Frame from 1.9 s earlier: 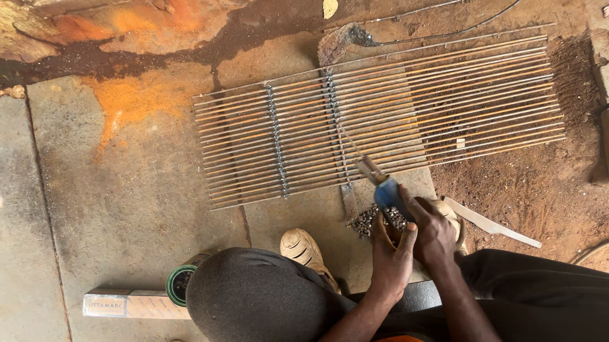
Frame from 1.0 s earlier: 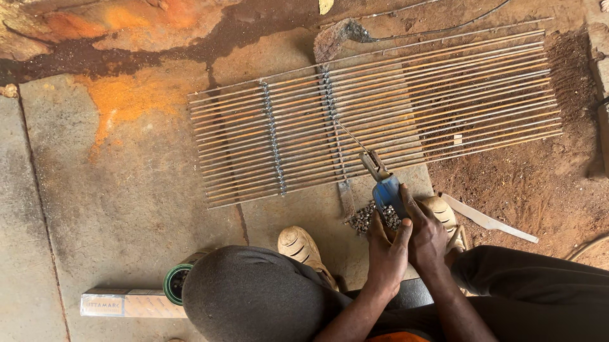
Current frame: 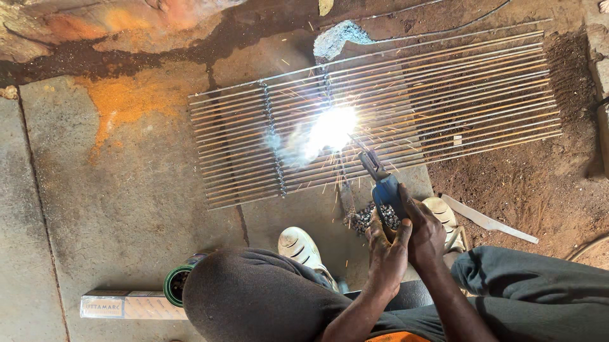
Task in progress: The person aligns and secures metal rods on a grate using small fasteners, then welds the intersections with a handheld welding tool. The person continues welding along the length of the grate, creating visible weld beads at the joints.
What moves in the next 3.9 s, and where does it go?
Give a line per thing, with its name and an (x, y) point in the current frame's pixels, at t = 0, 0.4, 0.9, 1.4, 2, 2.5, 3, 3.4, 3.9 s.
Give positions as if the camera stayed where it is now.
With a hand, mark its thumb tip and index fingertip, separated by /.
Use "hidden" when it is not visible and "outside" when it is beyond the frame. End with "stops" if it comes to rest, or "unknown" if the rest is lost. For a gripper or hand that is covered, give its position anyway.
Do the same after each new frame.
right hand: (396, 220)/(403, 184) (391, 221)/(403, 184) (392, 221)/(403, 185) (400, 222)/(410, 188) (408, 215)/(406, 188) (404, 216)/(405, 186) (405, 217)/(405, 192) (410, 217)/(407, 194) (401, 225)/(408, 190)

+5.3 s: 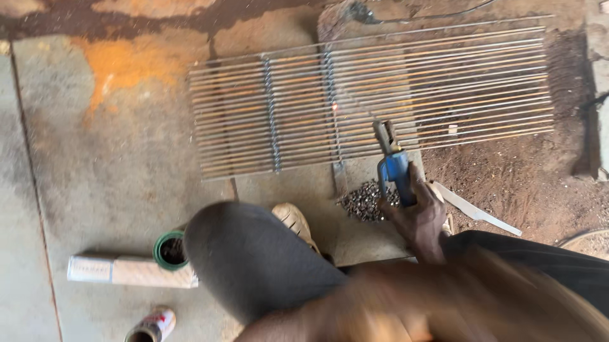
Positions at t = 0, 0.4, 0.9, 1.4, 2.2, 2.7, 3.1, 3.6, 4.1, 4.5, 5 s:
blue welding electrode holder: (395, 161) (397, 163) (401, 162) (400, 165) (381, 172) (379, 171) (379, 170) (379, 169) (377, 167) (377, 167) (384, 171)
right hand: (387, 195)/(418, 163) (382, 201)/(423, 166) (388, 198)/(425, 166) (382, 201)/(424, 167) (385, 209)/(400, 173) (382, 207)/(397, 170) (389, 205)/(398, 171) (392, 201)/(397, 168) (394, 196)/(395, 168) (390, 198)/(395, 169) (393, 203)/(405, 173)

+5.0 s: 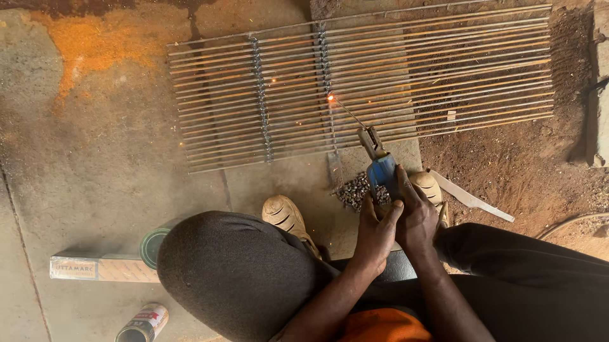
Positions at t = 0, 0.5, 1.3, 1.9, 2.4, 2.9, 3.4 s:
right hand: (390, 198)/(404, 167) (380, 206)/(400, 168) (381, 205)/(398, 167) (389, 199)/(397, 166) (388, 199)/(396, 164) (388, 197)/(394, 164) (386, 202)/(403, 168)

